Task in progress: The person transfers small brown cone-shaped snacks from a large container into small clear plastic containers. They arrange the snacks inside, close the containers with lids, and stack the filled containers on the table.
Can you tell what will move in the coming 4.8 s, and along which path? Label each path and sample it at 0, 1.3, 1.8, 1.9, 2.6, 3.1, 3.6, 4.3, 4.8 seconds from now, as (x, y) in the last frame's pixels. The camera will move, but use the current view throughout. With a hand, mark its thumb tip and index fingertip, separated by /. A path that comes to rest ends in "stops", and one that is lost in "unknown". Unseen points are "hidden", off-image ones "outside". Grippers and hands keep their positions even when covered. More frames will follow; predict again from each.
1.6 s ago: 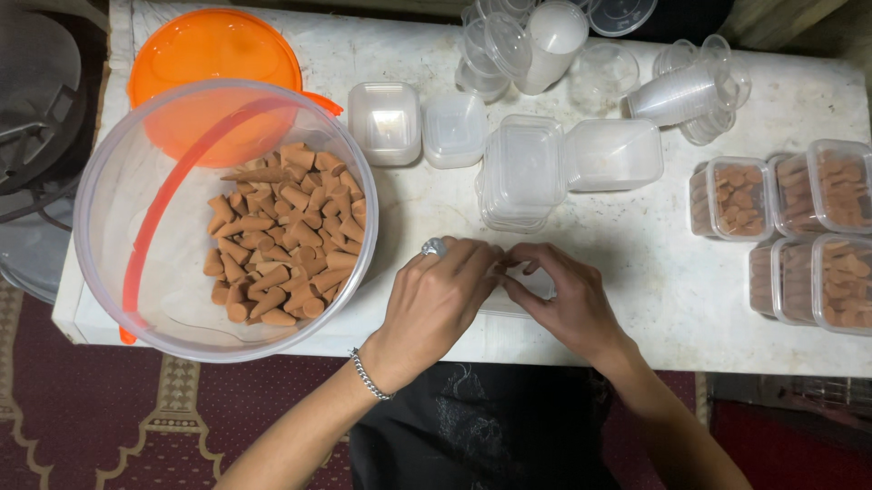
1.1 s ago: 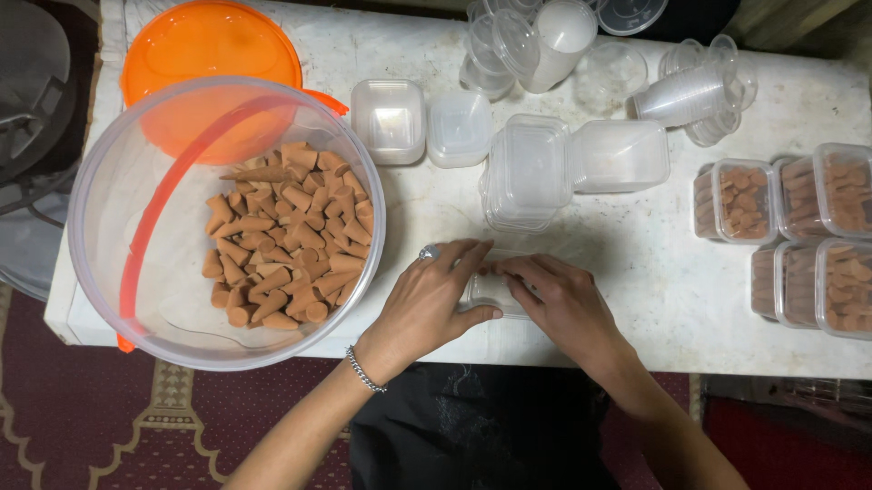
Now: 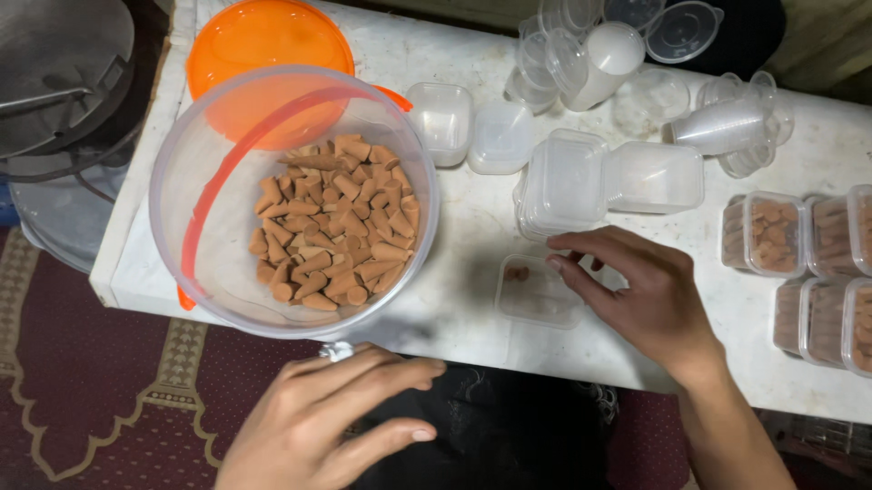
brown cone snack: hidden hidden hidden hidden (280, 217) (323, 245) (524, 320) hidden hidden
brown cone snack: hidden hidden hidden hidden hidden (363, 185) (554, 244) (563, 281) (553, 274)
left hand: (432, 434)/(432, 369) (306, 220)/(317, 234) (333, 231)/(333, 232) (329, 227)/(328, 227) (280, 219)/(250, 227) (316, 254)/(326, 227) (523, 332)/(522, 305) (545, 283)/(538, 283) (545, 276)/(535, 270)
right hand: (552, 267)/(552, 246) (412, 164)/(414, 180) (403, 181)/(403, 187) (406, 186)/(408, 189) (407, 203)/(409, 197) (357, 199)/(357, 183) (564, 258)/(551, 240) (570, 291)/(567, 282) (559, 286)/(559, 281)

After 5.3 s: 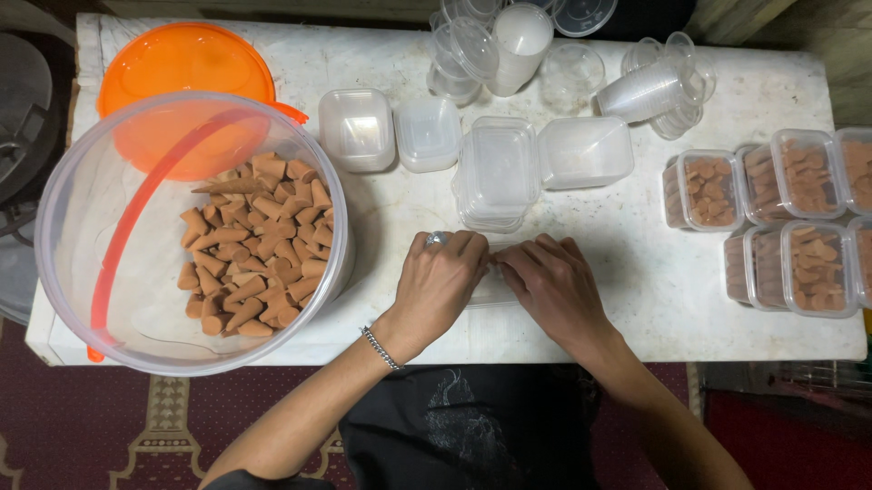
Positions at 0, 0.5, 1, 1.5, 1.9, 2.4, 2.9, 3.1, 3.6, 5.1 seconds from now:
brown cone snack: hidden hidden hidden hidden hidden hidden (219, 221) (219, 216) (282, 230) (442, 264)
left hand: (484, 260)/(477, 261) (478, 265)/(477, 258) (439, 370)/(429, 355) (152, 297)/(126, 287) (140, 258)/(126, 225) (166, 248)/(147, 259) (205, 235)/(186, 262) (233, 235)/(237, 258) (260, 239)/(257, 253) (344, 298)/(334, 286)
right hand: (499, 264)/(502, 263) (503, 265)/(506, 262) (522, 235)/(523, 229) (369, 164)/(371, 165) (275, 179)/(262, 182) (307, 180)/(310, 200) (242, 227)/(225, 224) (217, 230)/(203, 227) (293, 246)/(265, 238) (461, 268)/(439, 254)

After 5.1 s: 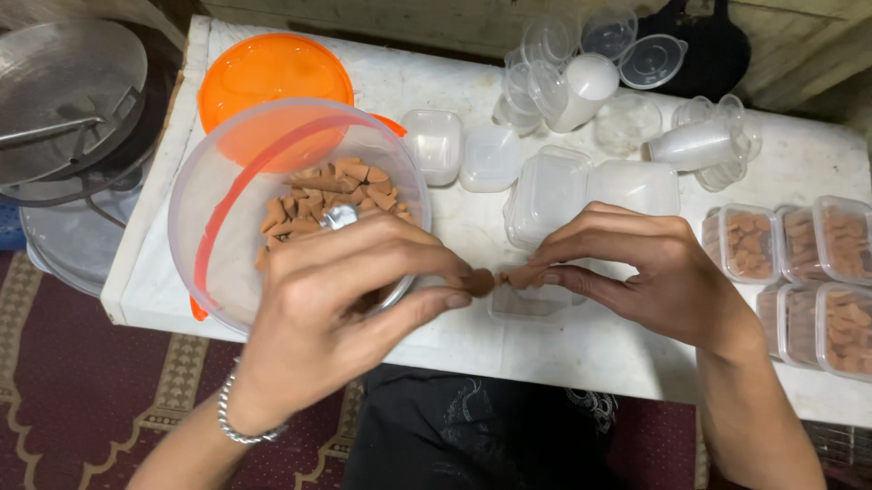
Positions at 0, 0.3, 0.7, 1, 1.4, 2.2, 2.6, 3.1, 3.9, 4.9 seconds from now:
brown cone snack: (477, 283) (538, 297) (518, 298) (513, 298) (506, 297) (496, 295) stops
brown cone snack: (525, 276) (565, 288) (545, 298) (525, 293) (515, 289) (514, 296) (513, 299) hidden hidden (506, 299)
left hand: (470, 290)/(459, 279) (523, 311)/(532, 299) (521, 302)/(510, 303) (507, 296)/(500, 295) (510, 296)/(503, 289) (494, 307)/(500, 262) (496, 306)/(501, 260) (497, 298)/(505, 259) (494, 273)/(505, 264) (314, 367)/(324, 337)
right hand: (541, 282)/(524, 267) (584, 297)/(576, 279) (556, 299)/(546, 294) (533, 297)/(532, 297) (522, 299)/(522, 298) (522, 299)/(513, 304) (523, 303)/(516, 301) (516, 303)/(515, 299) (495, 302)/(497, 297) (499, 248)/(497, 227)

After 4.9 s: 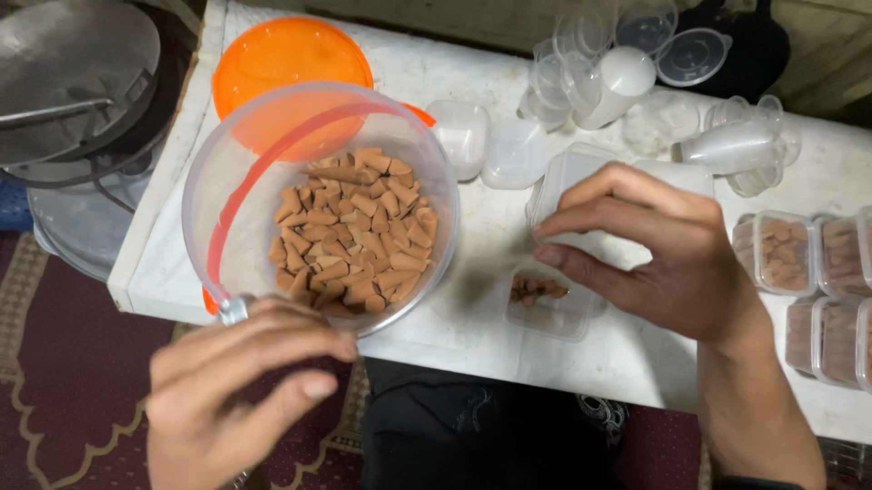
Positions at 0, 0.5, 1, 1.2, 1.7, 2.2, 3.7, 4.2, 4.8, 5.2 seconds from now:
brown cone snack: hidden hidden hidden hidden hidden (397, 178) (575, 316) (567, 312) (563, 308) hidden
left hand: (342, 378)/(351, 344) (292, 212)/(275, 222) (300, 207)/(290, 204) (296, 237)/(307, 238) (365, 286)/(361, 266) (364, 267)/(367, 271) (560, 319)/(564, 311) (558, 307)/(552, 308) (553, 320)/(550, 303) (545, 343)/(541, 314)
right hand: (538, 254)/(538, 231) (402, 177)/(398, 191) (415, 189)/(414, 214) (406, 190)/(397, 201) (409, 199)/(401, 202) (395, 187)/(400, 178) (580, 325)/(575, 312) (571, 321)/(569, 313) (563, 321)/(563, 313) (579, 318)/(577, 302)

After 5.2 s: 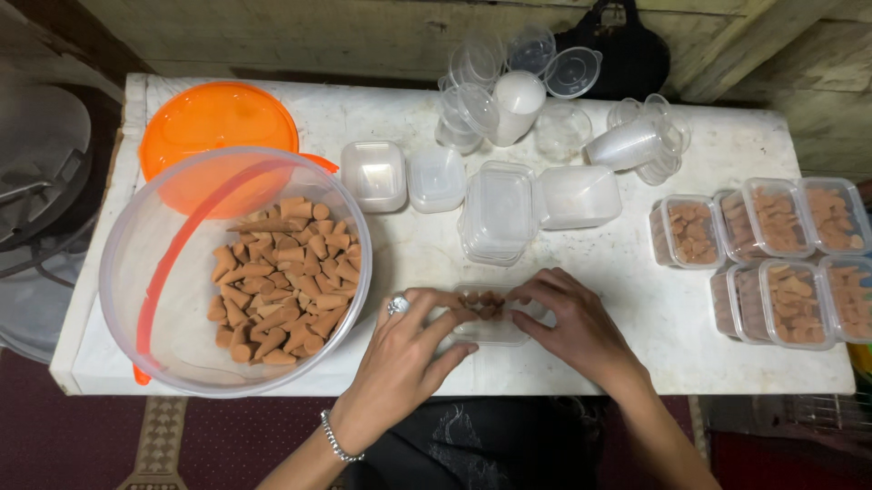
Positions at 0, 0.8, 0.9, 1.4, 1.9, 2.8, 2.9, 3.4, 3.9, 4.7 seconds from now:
brown cone snack: hidden hidden hidden hidden hidden (270, 239) (272, 243) (328, 212) (389, 259) (466, 331)
brown cone snack: hidden hidden hidden hidden hidden hidden hidden hidden (237, 293) (449, 387)
left hand: (474, 347)/(468, 321) (168, 325)/(156, 320) (162, 310)/(147, 305) (198, 280)/(198, 259) (199, 279)/(185, 285) (304, 309)/(261, 304) (295, 311)/(268, 307) (272, 312)/(263, 306) (233, 314)/(251, 254) (454, 397)/(453, 380)
right hand: (512, 317)/(509, 302) (360, 277)/(357, 266) (316, 274)/(311, 261) (319, 257)/(302, 278) (314, 262)/(333, 278) (320, 241)/(283, 244) (316, 246)/(295, 245) (350, 221)/(327, 208) (423, 260)/(406, 236) (470, 338)/(474, 341)

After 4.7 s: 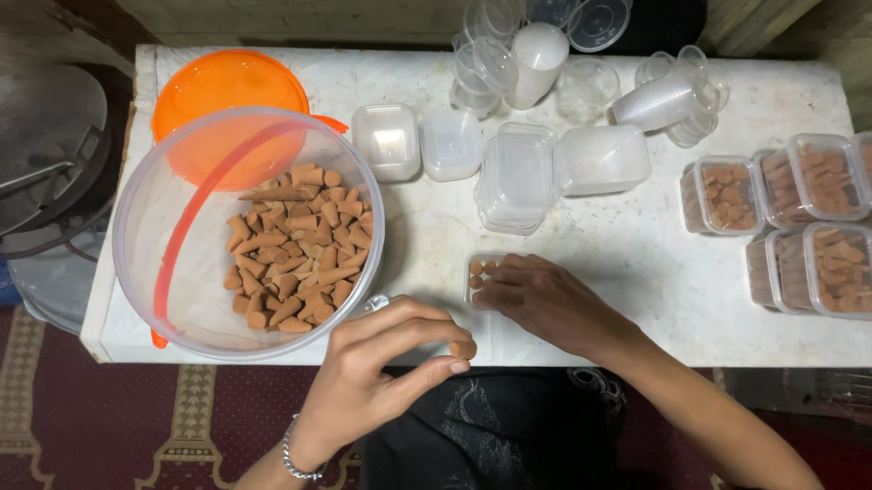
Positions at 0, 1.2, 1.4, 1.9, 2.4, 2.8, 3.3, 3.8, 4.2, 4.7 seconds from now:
brown cone snack: (462, 350) (494, 299) (500, 293) (493, 297) (487, 297) (483, 295) (485, 297) (493, 301) stops
left hand: (467, 361)/(466, 343) (494, 304)/(489, 298) (476, 309)/(473, 297) (480, 332)/(480, 301) (468, 323)/(474, 292) (471, 318)/(467, 274) (481, 315)/(478, 264) (497, 316)/(482, 266) (497, 318)/(479, 266) (456, 341)/(447, 301)
right hand: (485, 306)/(490, 309) (504, 304)/(489, 294) (511, 300)/(495, 291) (498, 303)/(484, 301) (489, 305)/(487, 303) (499, 306)/(478, 292) (498, 296)/(502, 306) (501, 298)/(510, 314) (504, 304)/(498, 307) (513, 285)/(507, 273)

